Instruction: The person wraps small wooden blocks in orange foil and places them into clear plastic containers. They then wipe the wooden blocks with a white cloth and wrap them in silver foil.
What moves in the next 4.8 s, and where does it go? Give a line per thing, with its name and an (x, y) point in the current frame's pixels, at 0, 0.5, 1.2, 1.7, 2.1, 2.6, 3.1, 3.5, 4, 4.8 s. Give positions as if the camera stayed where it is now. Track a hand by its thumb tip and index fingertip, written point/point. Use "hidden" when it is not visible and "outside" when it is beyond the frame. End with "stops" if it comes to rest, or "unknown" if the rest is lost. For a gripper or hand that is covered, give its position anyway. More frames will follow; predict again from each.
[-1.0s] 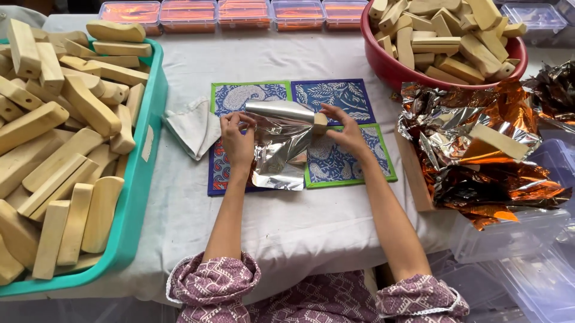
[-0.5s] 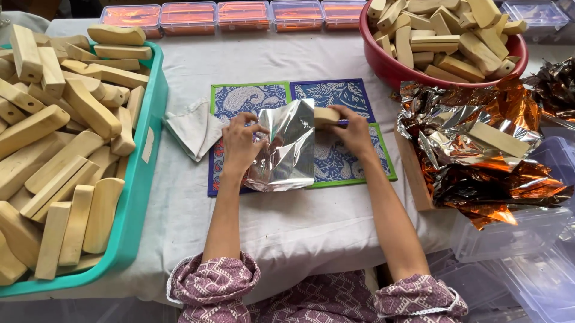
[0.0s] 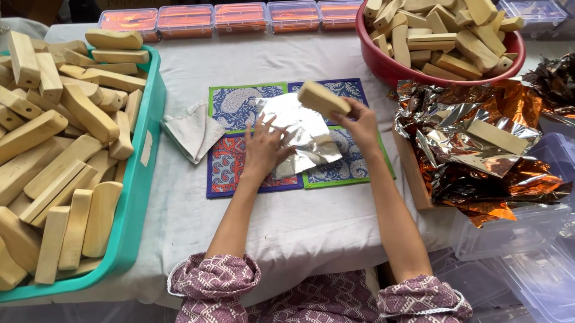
silver and orange foil sheet: (296, 131) (291, 116) (292, 115) (292, 115) (292, 115) (292, 114) (290, 114) (292, 112) (294, 113) (297, 120)
pair of wooden blocks: (323, 100) (304, 122) (306, 138) (305, 138) (302, 137) (307, 135) (306, 138) (303, 136) stops
left hand: (297, 152)/(289, 130) (283, 148)/(276, 128) (295, 153)/(289, 132) (292, 156)/(286, 132) (293, 153)/(287, 127) (306, 161)/(298, 156) (306, 154)/(299, 143) (295, 152)/(294, 133) (292, 145)/(295, 131) (285, 135)/(285, 128)
right hand: (334, 115)/(341, 98) (318, 130)/(320, 118) (317, 140)/(319, 120) (318, 149)/(315, 124) (318, 148)/(316, 123) (318, 149)/(315, 122) (317, 152)/(311, 124) (316, 147)/(312, 124) (316, 146)/(311, 126) (311, 135)/(314, 136)

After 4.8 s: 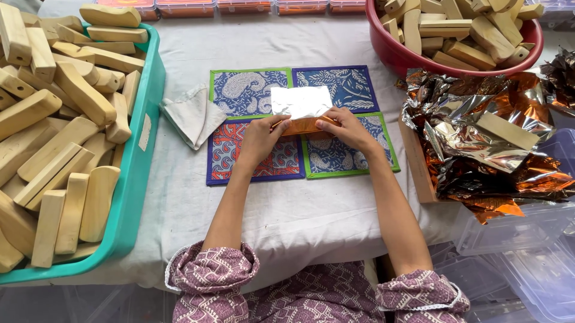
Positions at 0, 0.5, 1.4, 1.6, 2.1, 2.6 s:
left hand: (289, 125)/(289, 118) (283, 116)/(280, 115) (301, 137)/(299, 117) (297, 142)/(298, 115) (300, 148)/(294, 122) (296, 128)/(276, 110)
right hand: (316, 125)/(319, 127) (319, 120)/(316, 122) (312, 141)/(309, 118) (314, 140)/(309, 116) (315, 145)/(311, 121) (319, 146)/(314, 114)

